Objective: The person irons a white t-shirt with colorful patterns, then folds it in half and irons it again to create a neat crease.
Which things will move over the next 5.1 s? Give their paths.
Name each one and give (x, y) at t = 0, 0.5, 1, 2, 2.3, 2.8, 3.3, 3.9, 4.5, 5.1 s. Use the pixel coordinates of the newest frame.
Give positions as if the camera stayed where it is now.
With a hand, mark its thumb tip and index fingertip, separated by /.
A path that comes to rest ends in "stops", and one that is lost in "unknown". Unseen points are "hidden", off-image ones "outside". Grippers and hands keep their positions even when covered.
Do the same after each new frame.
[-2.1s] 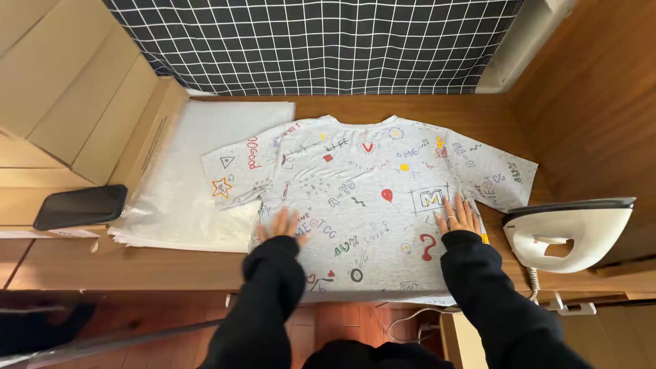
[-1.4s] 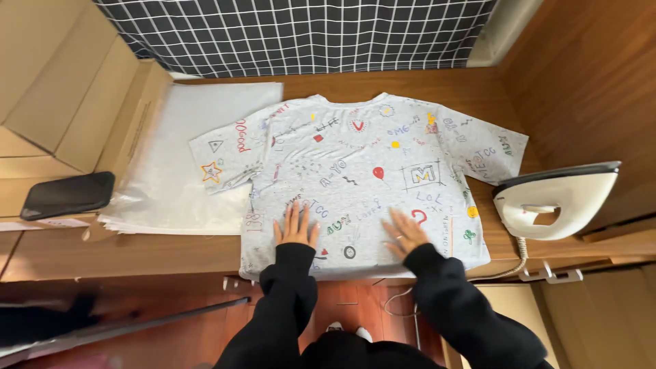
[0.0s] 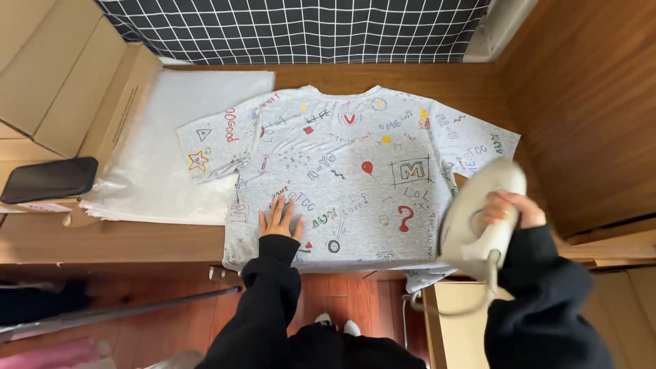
white electric iron: (484, 220) (344, 241) (392, 239) (348, 251) (362, 252) (486, 250) (477, 247) (368, 218) (453, 209) (378, 185)
left hand: (302, 220)/(292, 202) (298, 212)/(295, 198) (300, 214)/(295, 198) (293, 214)/(293, 201) (293, 215)/(291, 201) (293, 215)/(291, 199) (296, 215)/(291, 201) (333, 171)/(328, 162) (341, 179)/(334, 160) (334, 142)/(327, 139)
right hand: (500, 194)/(513, 205) (329, 226)/(332, 225) (384, 224)/(386, 226) (329, 235)/(337, 230) (347, 232)/(352, 230) (485, 215)/(492, 228) (466, 221)/(474, 228) (351, 193)/(360, 194) (457, 180)/(451, 188) (372, 178)/(373, 179)

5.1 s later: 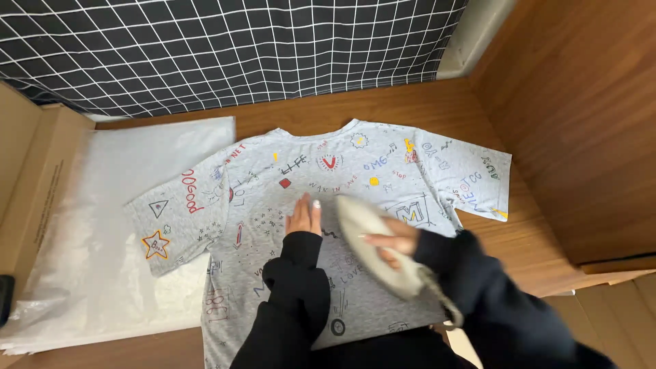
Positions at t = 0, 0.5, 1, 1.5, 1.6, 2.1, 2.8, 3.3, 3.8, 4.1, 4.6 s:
white electric iron: (377, 247) (381, 220) (413, 211) (332, 227) (347, 218) (415, 194) (360, 192) (408, 174) (371, 177) (394, 171) (415, 183)
left hand: (318, 203)/(308, 196) (316, 203)/(308, 188) (318, 202)/(309, 186) (292, 198)/(290, 178) (311, 198)/(302, 185) (315, 201)/(303, 185) (325, 163)/(314, 150) stops
right hand: (369, 241)/(369, 238) (376, 204)/(374, 207) (431, 188)/(409, 191) (319, 218)/(323, 210) (338, 207)/(339, 205) (427, 172)/(412, 174) (347, 176)/(351, 180) (434, 154)/(410, 153) (363, 153)/(369, 162) (388, 147)/(398, 153) (405, 159)/(412, 168)

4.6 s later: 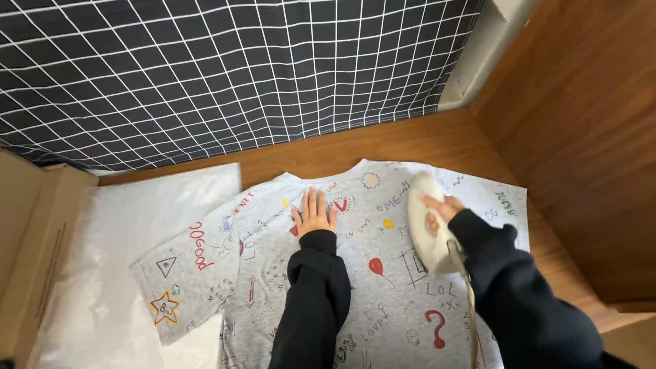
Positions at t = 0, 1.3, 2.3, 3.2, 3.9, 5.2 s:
white electric iron: (430, 223) (418, 243) (411, 227) (427, 274) (419, 277) (473, 311)
left hand: (334, 207)/(321, 193) (331, 203)/(324, 189) (331, 206)/(324, 193) (310, 261)/(303, 248) (323, 280)/(314, 267) (316, 316)/(305, 299)
right hand: (419, 199)/(426, 207) (415, 214)/(412, 221) (422, 188)/(419, 195) (424, 245)/(423, 249) (410, 257)/(403, 261) (470, 286)/(458, 290)

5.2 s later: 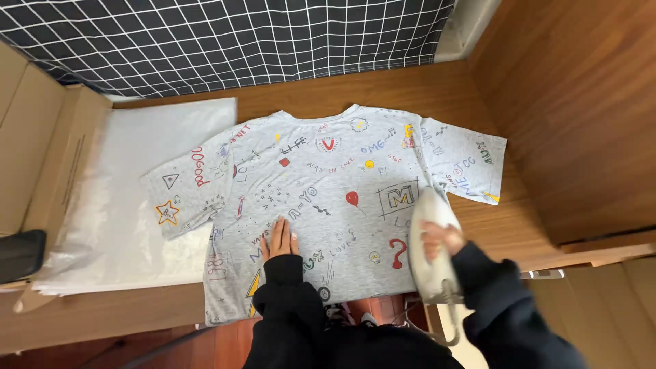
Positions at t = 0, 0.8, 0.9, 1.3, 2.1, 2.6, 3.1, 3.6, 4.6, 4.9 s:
white electric iron: (435, 246) (443, 270) (466, 270) (452, 275) (456, 280) (455, 281) (370, 291) (486, 273) (421, 280) (489, 270)
right hand: (436, 226)/(424, 228) (442, 259)/(430, 255) (469, 253)/(454, 248) (450, 257)/(438, 256) (451, 263)/(466, 274) (452, 272)/(440, 271) (353, 283)/(355, 286) (487, 261)/(472, 258) (411, 260)/(405, 263) (492, 244)/(480, 245)

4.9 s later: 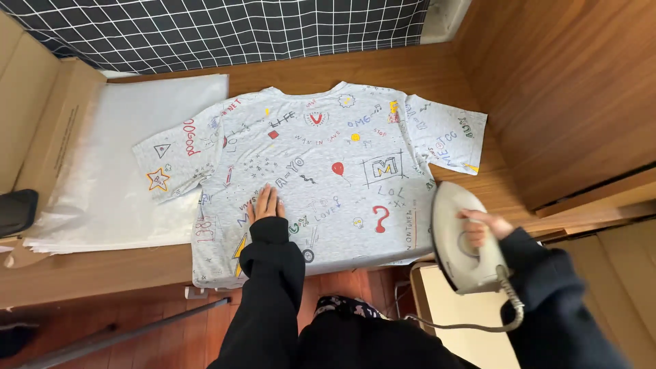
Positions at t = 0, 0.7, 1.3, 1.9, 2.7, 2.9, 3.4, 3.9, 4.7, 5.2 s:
white electric iron: (465, 238) (363, 241) (397, 224) (430, 216) (330, 212) (366, 195) (406, 183) (390, 191) (395, 152) (365, 146)
left hand: (280, 203)/(271, 187) (269, 202)/(261, 206) (262, 192)/(269, 185) (277, 229)/(279, 218) (266, 222)/(264, 220) (261, 218)/(262, 223) (271, 209)/(278, 219) (304, 177)/(297, 175) (307, 158)/(292, 141) (312, 140)/(299, 135)
right hand: (468, 214)/(457, 214) (346, 229)/(348, 232) (388, 203)/(383, 206) (434, 190)/(422, 191) (310, 187)/(312, 192) (356, 167)/(355, 172) (417, 147)/(402, 156) (378, 176)/(373, 181) (396, 125)/(391, 128) (351, 132)/(351, 138)

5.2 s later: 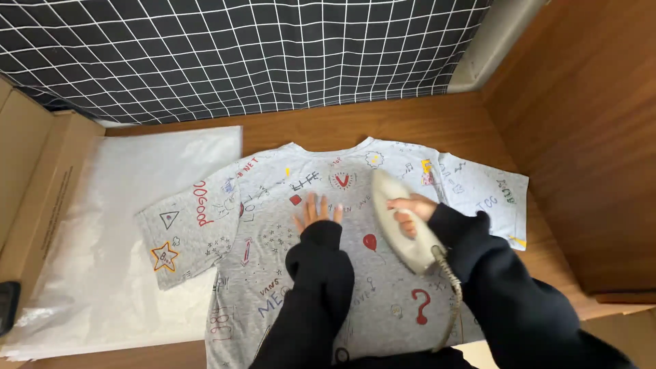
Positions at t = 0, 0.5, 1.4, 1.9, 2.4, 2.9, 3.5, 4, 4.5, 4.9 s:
white electric iron: (405, 221) (379, 200) (409, 190) (511, 222) (496, 207) (499, 201) (534, 219) (499, 197) (495, 203) (528, 215)
left hand: (340, 206)/(324, 197) (326, 190)/(313, 176) (327, 189)/(314, 174) (350, 191)/(339, 173) (431, 188)/(424, 169) (433, 188)/(429, 165) stops
right hand: (388, 204)/(388, 210) (376, 171)/(372, 177) (417, 158)/(410, 166) (497, 199)/(492, 207) (483, 184)/(478, 192) (489, 175)/(487, 186) (534, 187)/(530, 201) (486, 174)/(486, 184) (484, 179)/(487, 189) (522, 190)/(522, 202)

